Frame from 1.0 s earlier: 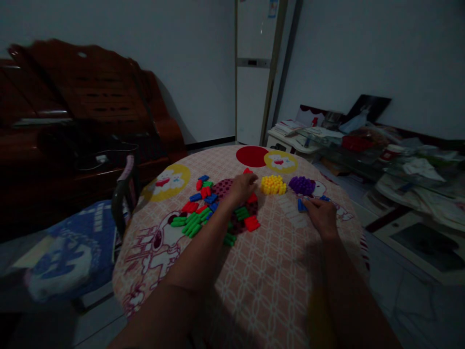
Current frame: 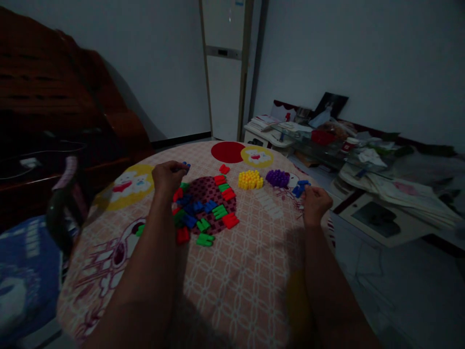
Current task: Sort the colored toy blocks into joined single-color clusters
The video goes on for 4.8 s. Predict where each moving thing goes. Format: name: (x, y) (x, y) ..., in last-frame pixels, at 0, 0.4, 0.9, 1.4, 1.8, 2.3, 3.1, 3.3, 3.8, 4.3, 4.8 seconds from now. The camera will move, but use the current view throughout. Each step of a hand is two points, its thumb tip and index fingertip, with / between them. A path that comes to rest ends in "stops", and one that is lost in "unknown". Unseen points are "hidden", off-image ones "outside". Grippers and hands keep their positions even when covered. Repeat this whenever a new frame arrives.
blue toy block: (186, 167) (224, 170) (249, 188) (259, 196) (299, 186) (299, 192) hidden hidden hidden hidden hidden
blue toy block: (210, 207) (210, 207) (210, 207) (210, 207) (210, 207) (210, 207) (218, 202) (242, 197) (255, 208) (281, 190) (293, 189)
left hand: (186, 171)/(185, 168) (220, 176)/(223, 172) (244, 192)/(244, 188) (252, 202)/(254, 196) (249, 193)/(250, 187) (222, 190)/(222, 190) (218, 198)/(219, 195) (240, 195)/(240, 191) (255, 204)/(260, 202) (256, 194)/(259, 192) (251, 192)/(255, 190)
right hand: (307, 186)/(303, 188) (296, 189)/(296, 192) (288, 187)/(288, 191) (262, 197)/(260, 201) (300, 186)/(300, 188) (300, 195)/(302, 197) (275, 193)/(274, 198) (258, 197)/(254, 198) (258, 207)/(260, 209) (285, 191)/(284, 194) (293, 192)/(293, 195)

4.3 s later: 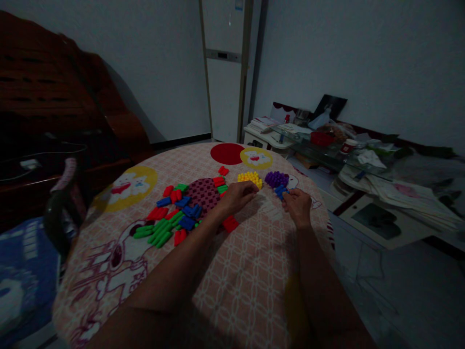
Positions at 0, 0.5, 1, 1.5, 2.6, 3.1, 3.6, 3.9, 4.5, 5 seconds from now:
blue toy block: (280, 192) (292, 190) (290, 192) hidden hidden hidden hidden hidden hidden hidden
blue toy block: (195, 210) (195, 210) (195, 210) (217, 203) (297, 201) (293, 201) hidden hidden hidden hidden
blue toy block: (183, 202) (183, 202) (183, 202) (183, 202) (183, 202) (183, 202) (182, 203) (201, 194) (257, 204) (286, 193)
left hand: (255, 196)/(258, 194) (250, 194)/(253, 192) (190, 203)/(194, 201) (218, 199)/(222, 196) (246, 198)/(249, 196) (187, 181)/(189, 177) (183, 206)/(186, 202) (201, 195)/(204, 192) (253, 209)/(260, 198) (247, 195)/(252, 186)
right hand: (284, 193)/(284, 195) (292, 194)/(293, 197) (288, 193)/(293, 193) (271, 195)/(269, 197) (299, 199)/(298, 200) (296, 193)/(297, 197) (282, 196)/(282, 199) (263, 200)/(263, 205) (258, 205)/(256, 204) (286, 194)/(287, 196)

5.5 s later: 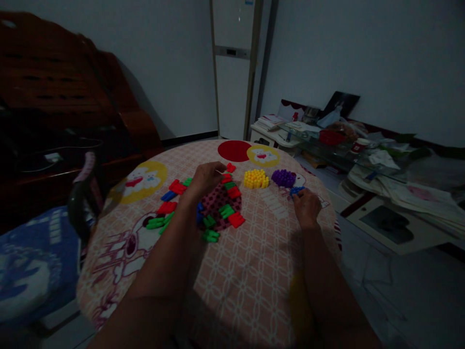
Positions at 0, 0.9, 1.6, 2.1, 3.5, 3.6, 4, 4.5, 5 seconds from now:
blue toy block: (169, 196) (209, 174) (258, 194) (271, 190) hidden hidden hidden hidden hidden
blue toy block: (200, 207) (200, 207) (200, 207) (200, 207) (220, 202) (221, 202) (262, 196) (312, 202) hidden
left hand: (221, 178)/(226, 171) (213, 180)/(214, 174) (257, 190)/(255, 195) (254, 189)/(254, 194) (206, 207)/(208, 204) (219, 199)/(219, 197) (263, 197)/(259, 194) (257, 194)/(257, 191) (243, 188)/(245, 185)
right hand: (296, 195)/(297, 196) (266, 196)/(266, 197) (256, 201)/(254, 199) (273, 193)/(271, 193) (276, 195)/(275, 198) (266, 198)/(266, 199) (267, 194)/(265, 193) (322, 198)/(318, 197) (316, 197)/(312, 197)

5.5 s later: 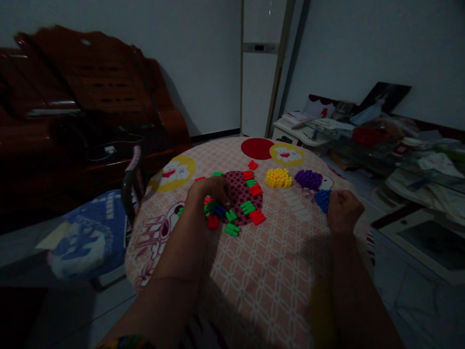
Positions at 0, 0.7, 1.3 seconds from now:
blue toy block: (219, 210) (245, 196) (303, 186)
left hand: (225, 205)/(225, 200) (241, 201)/(246, 197) (283, 206)/(278, 204)
right hand: (334, 194)/(331, 196) (290, 196)/(289, 199) (301, 190)/(302, 189)

